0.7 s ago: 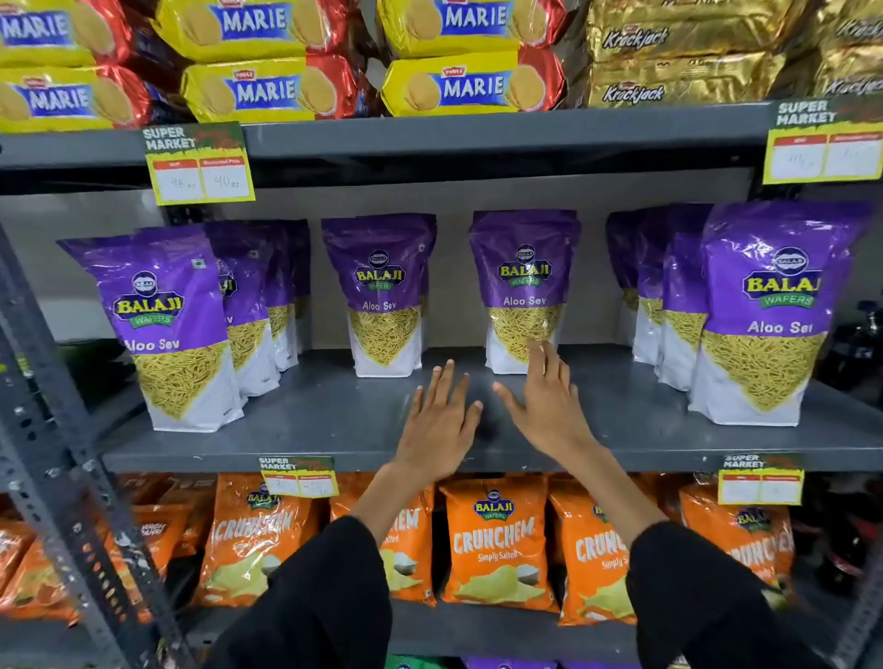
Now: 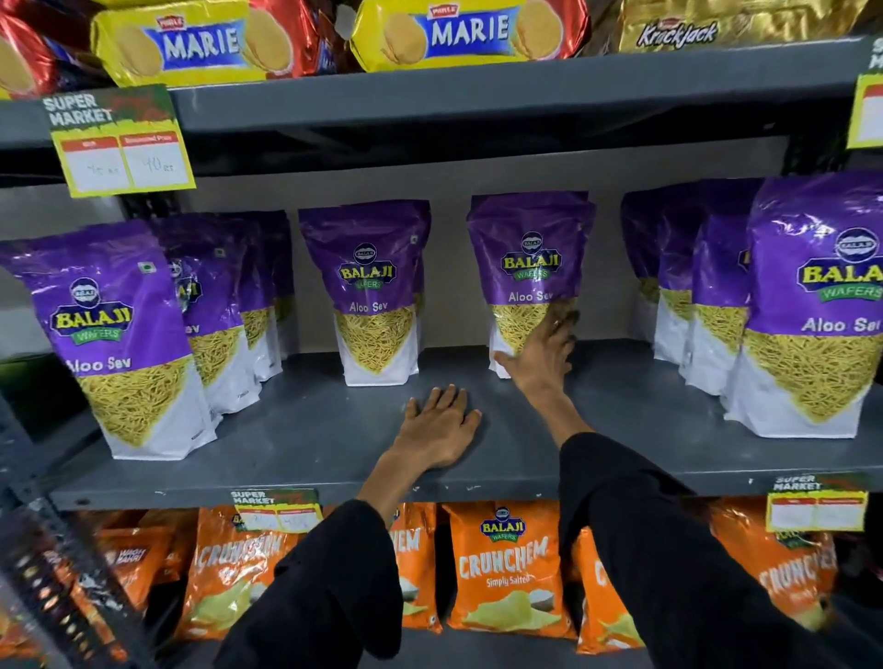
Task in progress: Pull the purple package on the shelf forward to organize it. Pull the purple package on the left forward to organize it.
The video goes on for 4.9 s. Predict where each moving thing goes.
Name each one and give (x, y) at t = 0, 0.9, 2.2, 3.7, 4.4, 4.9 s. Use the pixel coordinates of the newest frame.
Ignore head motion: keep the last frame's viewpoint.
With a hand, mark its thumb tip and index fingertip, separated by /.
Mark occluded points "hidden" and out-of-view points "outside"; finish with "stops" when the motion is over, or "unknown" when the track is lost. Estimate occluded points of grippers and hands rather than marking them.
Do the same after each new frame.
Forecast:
purple Balaji Aloo Sev packet: (531, 286) (540, 297) (577, 330) (554, 317) stops
left hand: (473, 410)/(461, 386) (473, 410)/(461, 387) (476, 420)/(459, 395) (462, 420)/(454, 405) (291, 421)/(294, 396) (295, 429)/(300, 403)
right hand: (493, 360)/(562, 305) (499, 385)/(588, 329) (527, 436)/(643, 375) (519, 409)/(589, 374) (324, 356)/(406, 328) (328, 362)/(410, 324)

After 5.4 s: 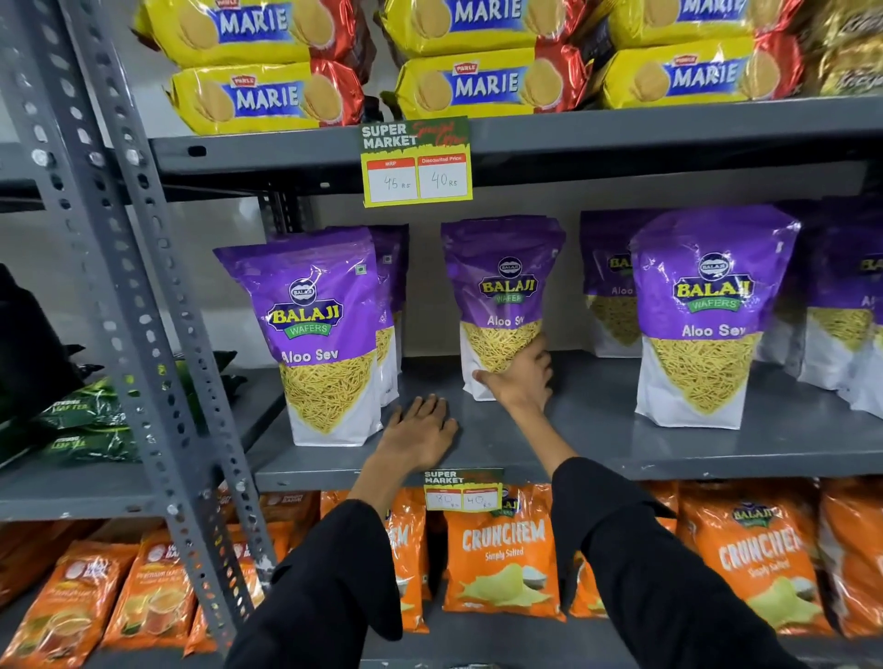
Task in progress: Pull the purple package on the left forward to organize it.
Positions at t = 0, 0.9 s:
purple Balaji Aloo Sev packet: (504, 308) (513, 326)
right hand: (470, 374)/(544, 338) (480, 408)/(563, 360)

